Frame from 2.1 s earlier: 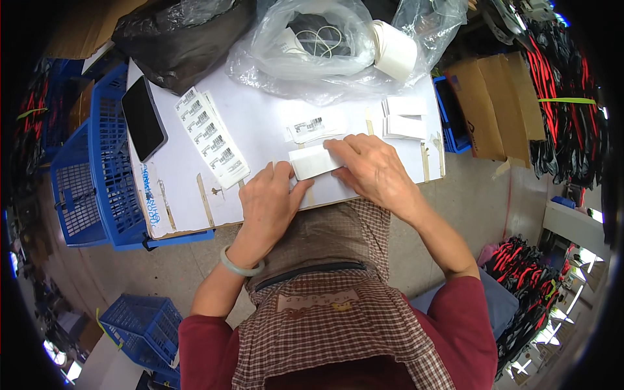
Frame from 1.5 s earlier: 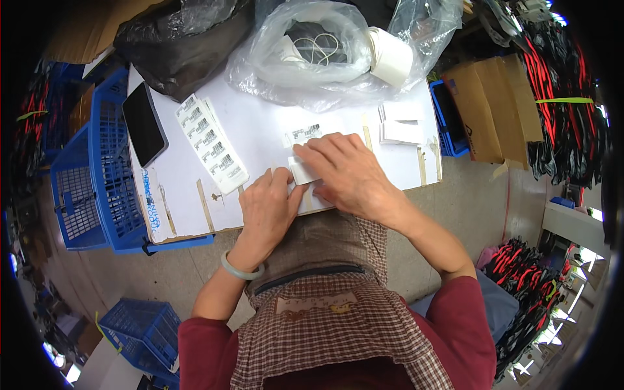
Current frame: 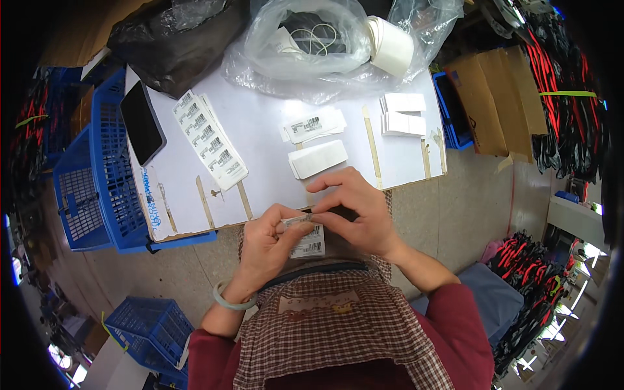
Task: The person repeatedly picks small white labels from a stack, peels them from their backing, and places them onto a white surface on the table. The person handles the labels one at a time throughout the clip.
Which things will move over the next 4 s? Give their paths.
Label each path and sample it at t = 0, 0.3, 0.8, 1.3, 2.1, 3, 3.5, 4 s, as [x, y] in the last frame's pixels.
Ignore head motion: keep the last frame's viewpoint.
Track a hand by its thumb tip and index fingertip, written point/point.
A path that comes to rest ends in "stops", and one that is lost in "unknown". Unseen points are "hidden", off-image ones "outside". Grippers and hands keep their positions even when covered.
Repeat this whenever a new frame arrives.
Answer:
barcode label backing strip: [304, 240] [278, 214] [282, 213] [286, 213] [283, 217] [279, 176] [269, 213] [284, 196]
small barcode sticker: [297, 221] [346, 151] [329, 136] [312, 164] [313, 162] [307, 125] stops
small barcode sticker: hidden hidden hidden hidden hidden [274, 155] [341, 137] [312, 163]
left hand: [307, 226]/[303, 222] [295, 203]/[287, 198] [309, 182]/[289, 182] [299, 170]/[292, 181] [303, 167]/[290, 185] [284, 161]/[288, 141] [272, 199]/[271, 194] [296, 169]/[289, 180]
right hand: [318, 220]/[320, 209] [363, 153]/[366, 149] [349, 149]/[351, 137] [327, 157]/[332, 157] [325, 155]/[331, 155] [283, 163]/[288, 150] [357, 144]/[360, 138] [325, 155]/[333, 157]

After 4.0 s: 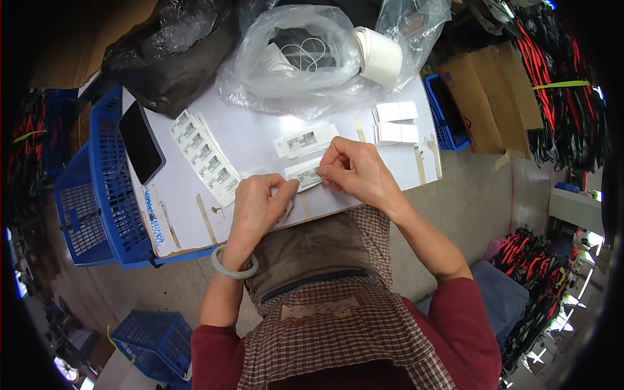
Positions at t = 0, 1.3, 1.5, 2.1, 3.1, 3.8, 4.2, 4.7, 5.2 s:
barcode label backing strip: [284, 210] [275, 196] [278, 213] [279, 213] [288, 212] [277, 175] [274, 209] [234, 195] [236, 195]
small barcode sticker: [309, 176] [303, 142] [303, 142] [303, 142] [303, 142] hidden hidden hidden hidden
small barcode sticker: hidden [271, 183] [277, 190] [317, 176] [310, 178] [308, 152] [307, 136] stops
small barcode sticker: hidden hidden hidden hidden hidden [280, 171] [278, 191] [308, 177] [308, 176]
left hand: [294, 183]/[288, 194] [281, 190]/[282, 166] [285, 195]/[283, 179] [287, 198]/[286, 205] [302, 179]/[291, 195] [282, 147]/[289, 150] [283, 196]/[287, 194] [294, 184]/[289, 197] [296, 181]/[289, 196]
right hand: [322, 169]/[330, 170] [294, 182]/[292, 172] [300, 190]/[298, 182] [330, 170]/[334, 167] [320, 165]/[326, 166] [291, 164]/[299, 151] [305, 187]/[308, 180] [322, 170]/[328, 169] [323, 170]/[330, 169]

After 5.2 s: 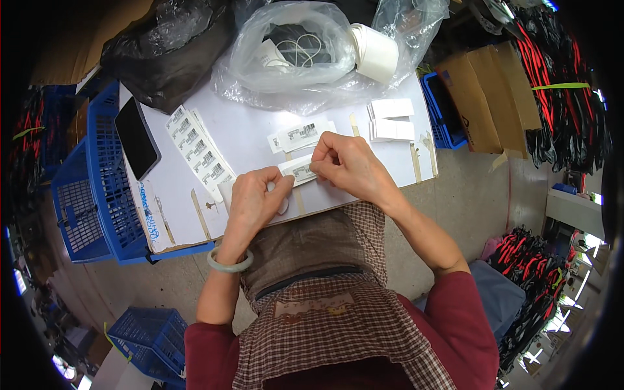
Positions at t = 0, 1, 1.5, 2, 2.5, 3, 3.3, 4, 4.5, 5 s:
barcode label backing strip: [230, 191] [251, 126] [387, 58] hidden hidden hidden hidden hidden hidden hidden
barcode label backing strip: [199, 152] [199, 152] [199, 152] [197, 156] [262, 244] [282, 242] [301, 231] [301, 232] [303, 231] [276, 218]
small barcode sticker: [302, 173] [307, 132] stops
small barcode sticker: hidden hidden hidden hidden [258, 218] [288, 225] [305, 222] [305, 216] [298, 212] [308, 171]
left hand: [290, 177]/[283, 192] [314, 154]/[302, 149] [222, 175]/[199, 162] [193, 197]/[199, 193] [276, 217]/[279, 216] [294, 230]/[292, 227] [303, 223]/[300, 217] [305, 221]/[300, 218] [307, 216]/[301, 202] [287, 181]/[283, 193]
right hand: [317, 166]/[324, 165] [313, 125]/[324, 139] [384, 62]/[399, 47] [225, 189]/[212, 179] [268, 209]/[268, 198] [288, 216]/[293, 220] [297, 210]/[301, 219] [303, 208]/[308, 219] [320, 206]/[323, 198] [320, 165]/[325, 165]

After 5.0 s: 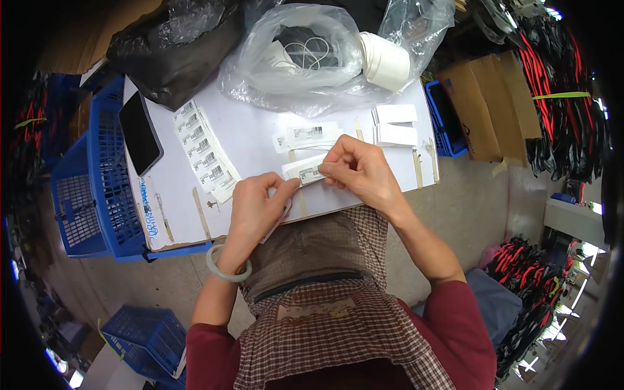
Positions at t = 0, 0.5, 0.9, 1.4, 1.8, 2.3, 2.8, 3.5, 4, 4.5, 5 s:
barcode label backing strip: [278, 219] [276, 223] [278, 224] [265, 180] [276, 203] [256, 226] [273, 221] [272, 184] [277, 186] [290, 206] [278, 217]
small barcode sticker: [311, 174] [310, 174] [310, 173] [307, 140] [310, 130] [310, 130] [310, 130] hidden hidden hidden hidden
small barcode sticker: hidden hidden hidden hidden [284, 169] [332, 144] [309, 175] [310, 138] [311, 135] [312, 132] [313, 128]
small barcode sticker: hidden hidden hidden hidden hidden hidden hidden hidden [277, 155] [284, 186] [310, 174]
left hand: [290, 183]/[285, 195] [295, 182]/[284, 194] [302, 176]/[287, 194] [291, 138]/[272, 155] [287, 177]/[290, 157] [267, 204]/[261, 199] [293, 178]/[285, 192] [296, 140]/[276, 157] [283, 152]/[290, 138] [284, 200]/[279, 196] [290, 182]/[282, 195]
right hand: [323, 167]/[328, 168] [322, 167]/[327, 169] [319, 165]/[325, 166] [311, 128]/[330, 122] [297, 174]/[301, 163] [344, 153]/[346, 151] [321, 168]/[326, 171] [315, 133]/[325, 127] [290, 164]/[294, 148] [314, 176]/[318, 164] [322, 167]/[329, 166]

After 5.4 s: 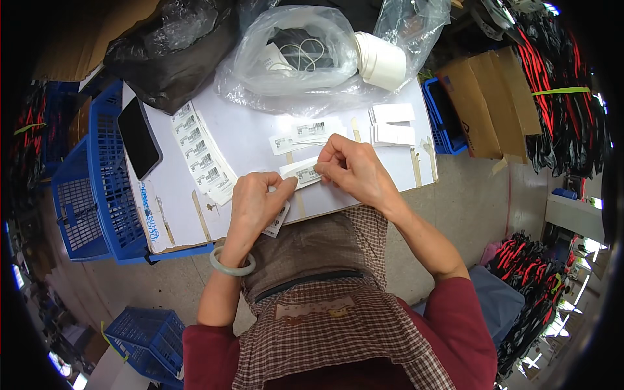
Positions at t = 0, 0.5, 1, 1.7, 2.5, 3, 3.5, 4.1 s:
barcode label backing strip: [277, 220] [268, 194] [259, 174] [283, 233] [280, 212] [280, 216] [262, 176] [286, 204]
small barcode sticker: [308, 175] [316, 141] [309, 132] [294, 139] [294, 139] [294, 139] hidden hidden
small barcode sticker: hidden hidden hidden [272, 214] [307, 175] [305, 173] [299, 136] [301, 135]
left hand: [292, 180]/[283, 194] [291, 149]/[274, 168] [283, 136]/[273, 154] [279, 223]/[279, 206] [293, 180]/[282, 197] [298, 176]/[284, 194] [281, 141]/[269, 158] [282, 197]/[283, 193]
right hand: [320, 166]/[326, 166] [325, 136]/[333, 139] [318, 123]/[329, 122] [296, 217]/[297, 205] [319, 167]/[325, 168] [314, 163]/[320, 162] [307, 134]/[325, 126] [307, 186]/[308, 177]

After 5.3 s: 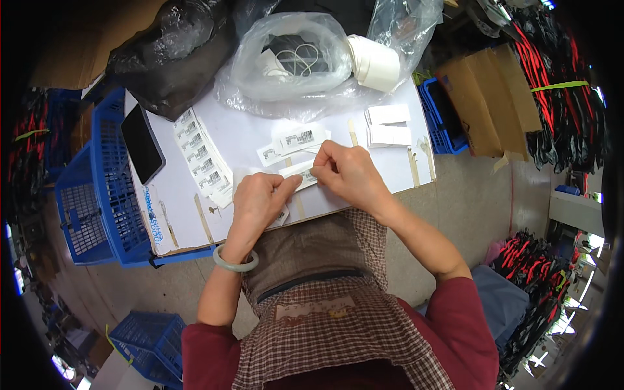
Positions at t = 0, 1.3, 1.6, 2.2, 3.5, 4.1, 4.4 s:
barcode label backing strip: [279, 215] [263, 213] [267, 239] [263, 215] hidden [353, 80] [389, 66]
small barcode sticker: [306, 176] [298, 138] [298, 138] [298, 138] hidden hidden hidden
small barcode sticker: hidden [264, 212] [268, 211] [321, 166] [298, 142] [298, 137] [298, 135]
left hand: [297, 179]/[285, 197] [276, 209]/[273, 200] [274, 212]/[275, 207] [270, 208]/[273, 206] [286, 143]/[270, 161] [332, 172]/[338, 140] [231, 184]/[203, 167]
right hand: [315, 167]/[322, 168] [316, 180]/[317, 171] [293, 214]/[289, 201] [335, 170]/[339, 165] [305, 135]/[315, 129] [388, 73]/[378, 68] [391, 70]/[402, 56]

